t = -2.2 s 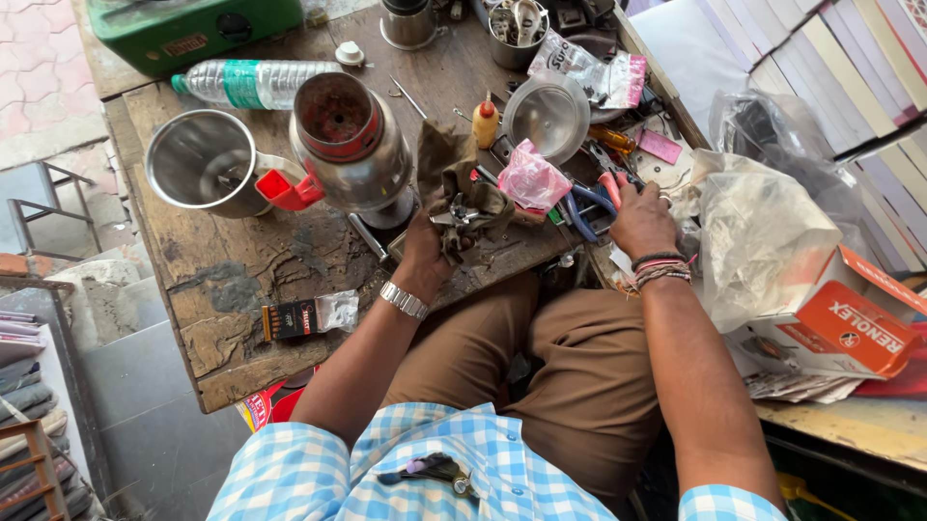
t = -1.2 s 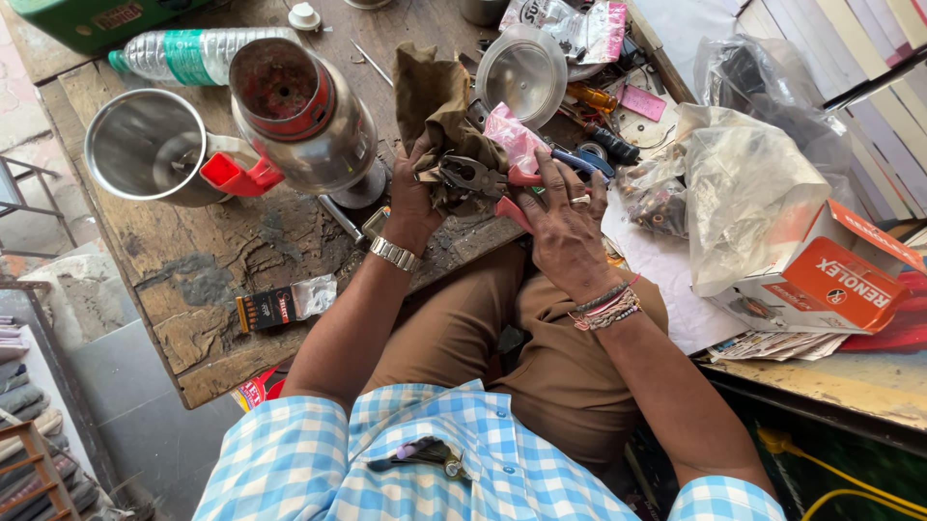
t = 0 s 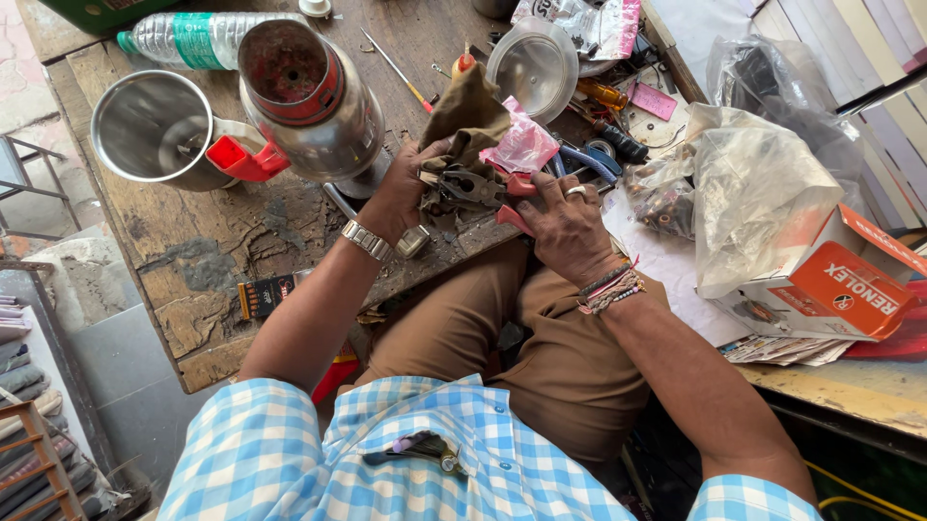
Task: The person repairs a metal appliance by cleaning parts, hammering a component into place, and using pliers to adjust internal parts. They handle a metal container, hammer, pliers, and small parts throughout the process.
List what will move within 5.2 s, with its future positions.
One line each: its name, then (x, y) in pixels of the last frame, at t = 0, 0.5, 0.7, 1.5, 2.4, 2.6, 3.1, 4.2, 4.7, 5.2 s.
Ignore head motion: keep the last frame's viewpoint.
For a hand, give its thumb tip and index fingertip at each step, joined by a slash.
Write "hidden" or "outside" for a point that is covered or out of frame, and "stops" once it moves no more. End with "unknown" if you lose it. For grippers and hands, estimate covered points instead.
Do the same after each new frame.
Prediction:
steel mixer jar with red base and handle: (310, 104) (310, 104) (310, 104) (310, 104) (310, 104) (310, 104) (310, 104) (310, 104) (304, 99) (384, 62)
red-handled pliers: (492, 192) (490, 209) (496, 207) (607, 145) stops
olive-brown rag: (463, 142) (461, 190) (455, 169) (463, 182) (273, 220) (250, 250) stops
small metal mixer blade: (439, 179) (436, 206) (438, 203) (479, 184) (529, 184) (535, 177) (474, 178) (445, 220) (431, 235) (449, 248)
left hand: (450, 136)/(466, 141) (457, 175)/(469, 187) (436, 159)/(461, 175) (439, 146)/(468, 159) (280, 230)/(258, 231) (343, 252)/(306, 216) (478, 191)/(472, 157) (448, 236)/(446, 202) (435, 250)/(429, 221) (451, 261)/(448, 230)
right hand: (514, 218)/(516, 200) (502, 228)/(511, 200) (527, 208)/(515, 188) (505, 212)/(504, 191) (541, 193)/(541, 189) (545, 185)/(539, 175) (477, 193)/(467, 191) (488, 206)/(489, 198) (300, 148)/(313, 17) (448, 44)/outside

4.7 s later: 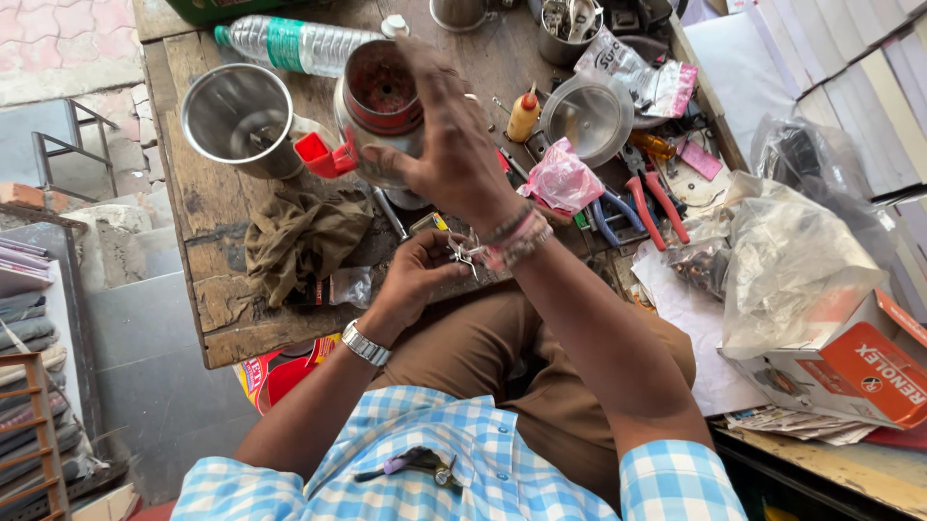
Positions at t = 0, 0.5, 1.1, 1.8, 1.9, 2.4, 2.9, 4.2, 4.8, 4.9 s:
steel mixer jar with red base and handle: (384, 110) (470, 90) (575, 186) (536, 200) (527, 197) (482, 227) (568, 188) (605, 185) (479, 165) (474, 164)
small metal mixer blade: (463, 255) (479, 270) (540, 209) hidden hidden hidden (473, 209) hidden hidden hidden
left hand: (465, 269)/(464, 241) (479, 282)/(480, 253) (523, 240)/(533, 192) (553, 213)/(546, 189) (568, 211)/(558, 187) (494, 211)/(519, 193) (472, 221)/(483, 191) (535, 265)/(510, 191) (467, 227)/(435, 215) (468, 223)/(433, 208)
right hand: (368, 153)/(407, 40) (526, 83)/(568, 20) (655, 184)/(616, 154) (619, 178)/(586, 156) (612, 185)/(587, 149) (507, 258)/(578, 150) (666, 208)/(698, 151) (653, 196)/(614, 161) (586, 175)/(556, 161) (586, 180)/(556, 166)

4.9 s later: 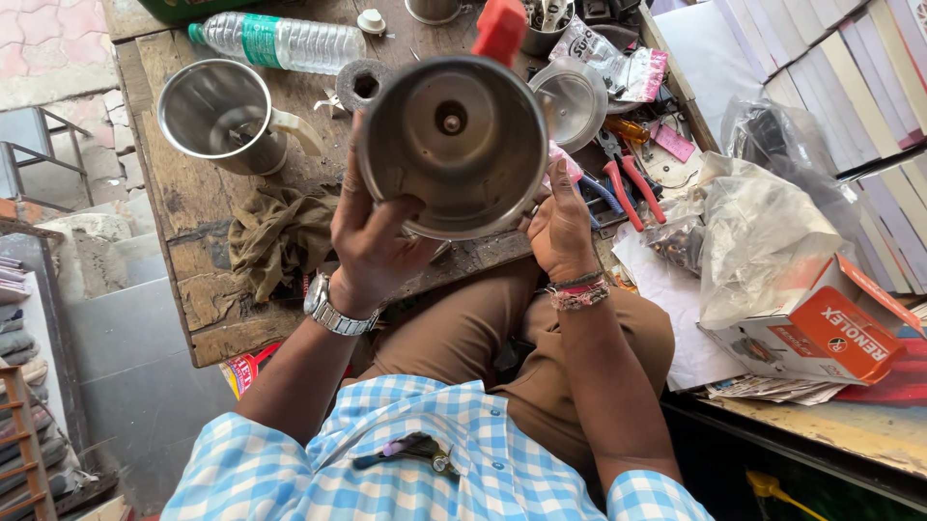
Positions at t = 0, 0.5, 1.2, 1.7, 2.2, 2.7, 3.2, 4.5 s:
steel mixer jar with red base and handle: (452, 146) (365, 90) (367, 111) stops
wooden-handled hammer: hidden (491, 186) (491, 186) (491, 186) (491, 186) (491, 186) (491, 186) (510, 152)
steel punch rod: (378, 200) (378, 200) (378, 200) (378, 200) (378, 200) (378, 200) (374, 205) (276, 90)
crumpled pink plastic packet: (562, 168) (562, 168) (562, 168) (542, 164) (668, 170) (659, 158) stops
left hand: (451, 209)/(415, 195) (304, 146)/(395, 134) (381, 216)/(402, 224) (485, 293)/(478, 284) (457, 282)/(451, 280) (473, 314)/(469, 307) (363, 242)/(380, 225) (301, 101)/(277, 41)
right hand: (565, 166)/(536, 154) (562, 167)/(539, 159) (606, 172)/(602, 156) (541, 200)/(568, 167) (698, 190)/(726, 168) (566, 190)/(571, 181) (575, 198)/(582, 185) (524, 198)/(535, 172)

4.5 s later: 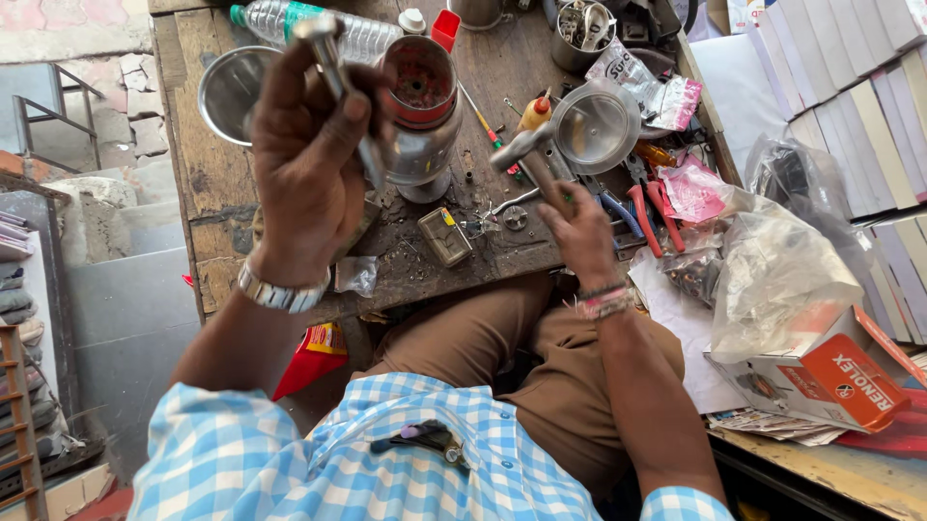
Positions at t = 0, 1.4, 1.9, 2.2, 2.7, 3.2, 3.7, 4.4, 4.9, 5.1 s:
wooden-handled hammer: (539, 166) (593, 24) outside outside outside outside outside outside outside outside
steel punch rod: (345, 98) (441, 23) (425, 13) (436, 15) (433, 19) (434, 19) (428, 19) (426, 22) (419, 28) (415, 33)
left hand: (353, 103)/(336, 42) (447, 55)/(451, 19) (436, 53)/outside (444, 59)/(440, 40) (444, 55)/(443, 4) (446, 55)/(448, 25) (446, 54)/(451, 21) (436, 60)/(442, 16) (434, 57)/(434, 16) (429, 57)/(431, 18)
right hand: (543, 210)/(557, 186) (596, 75)/outside (609, 49)/outside (589, 33)/(596, 22) (613, 18)/(621, 24) outside (626, 24)/(632, 8) (572, 59)/outside (616, 20)/outside (535, 62)/outside

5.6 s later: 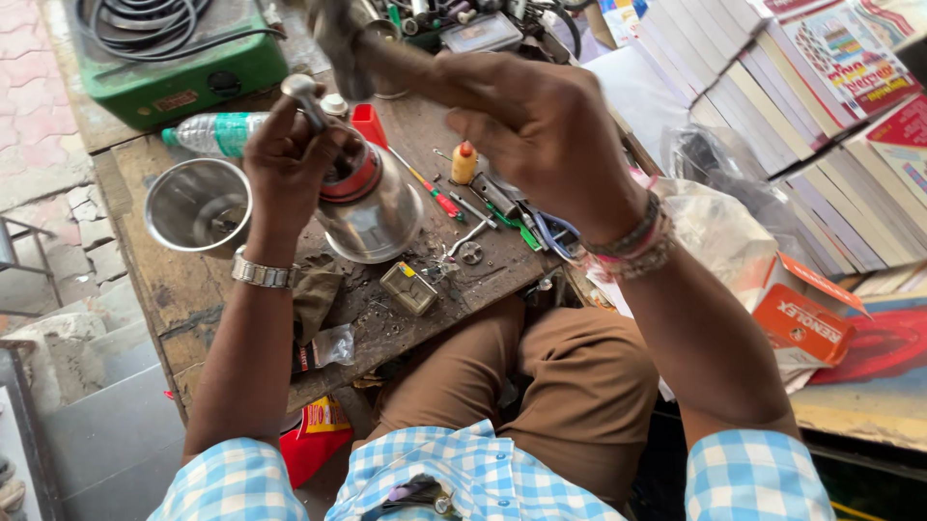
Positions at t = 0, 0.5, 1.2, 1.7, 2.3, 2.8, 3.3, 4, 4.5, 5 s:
wooden-handled hammer: (398, 64) (387, 4) (371, 72) (484, 156) (449, 219) (454, 227) stops
steel punch rod: (311, 110) (330, 114) (328, 123) (279, 194) (323, 282) (341, 292) stops
large translucent white plastic bag: (717, 243) (717, 243) (717, 243) (717, 243) (717, 243) (717, 243) (724, 250) (711, 251) (712, 247) (696, 252)
left hand: (337, 131)/(324, 89) (353, 138)/(342, 98) (356, 136)/(350, 110) (319, 209)/(313, 189) (346, 314)/(361, 314) (406, 340)/(409, 329) (470, 378)/(479, 366) (463, 371)/(470, 360) stops
right hand: (451, 116)/(444, 61) (463, 79)/(463, 19) (447, 115)/(441, 62) (519, 195)/(521, 168) (471, 244)/(454, 235) (577, 192)/(580, 177) (669, 214)/(685, 196) (643, 232)/(648, 224) (642, 255)/(636, 246) (609, 190)/(615, 181)

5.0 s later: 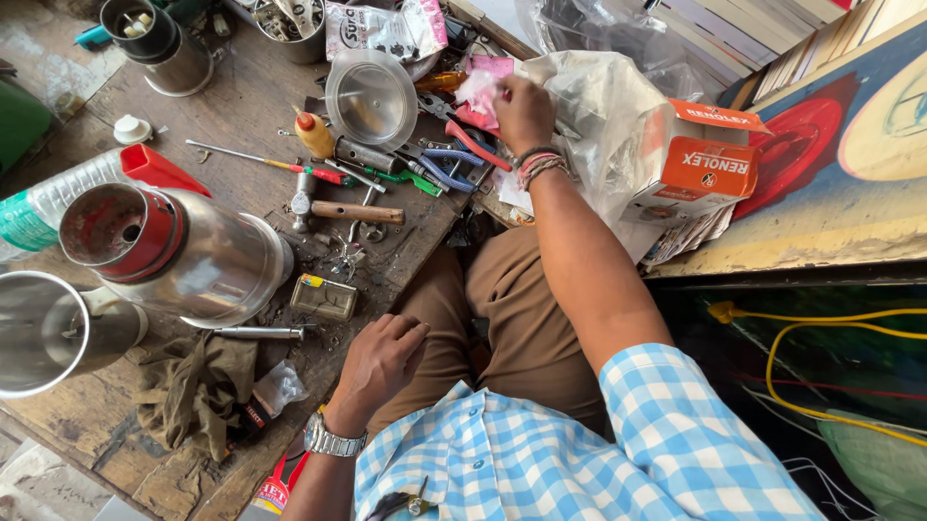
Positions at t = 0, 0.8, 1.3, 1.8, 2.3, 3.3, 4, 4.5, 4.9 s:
crumpled pink plastic packet: (482, 90) (454, 106) stops
large translucent white plastic bag: (601, 116) (628, 115) (612, 111) (606, 109) (615, 104) (606, 110) stops
small clear bag of dark parts: (540, 159) (540, 159) (533, 164) (543, 184) stops
small black and clear parts packet: hidden hidden hidden hidden hidden hidden (487, 93) (389, 234) (365, 247)
left hand: (422, 343)/(426, 327) (423, 347)/(427, 329) (422, 350)/(427, 334) (426, 345)/(431, 329) (422, 349)/(427, 334) (433, 346)/(437, 329) (457, 333)/(457, 318) (359, 216)/(374, 200) (319, 251)/(333, 245)
right hand: (493, 87)/(495, 74) (577, 91)/(585, 76) (537, 188)/(545, 146) (553, 109)/(541, 98) (541, 110)/(542, 109) (533, 99)/(536, 102) (492, 121)/(489, 70) (409, 243)/(373, 213) (380, 228)/(367, 209)

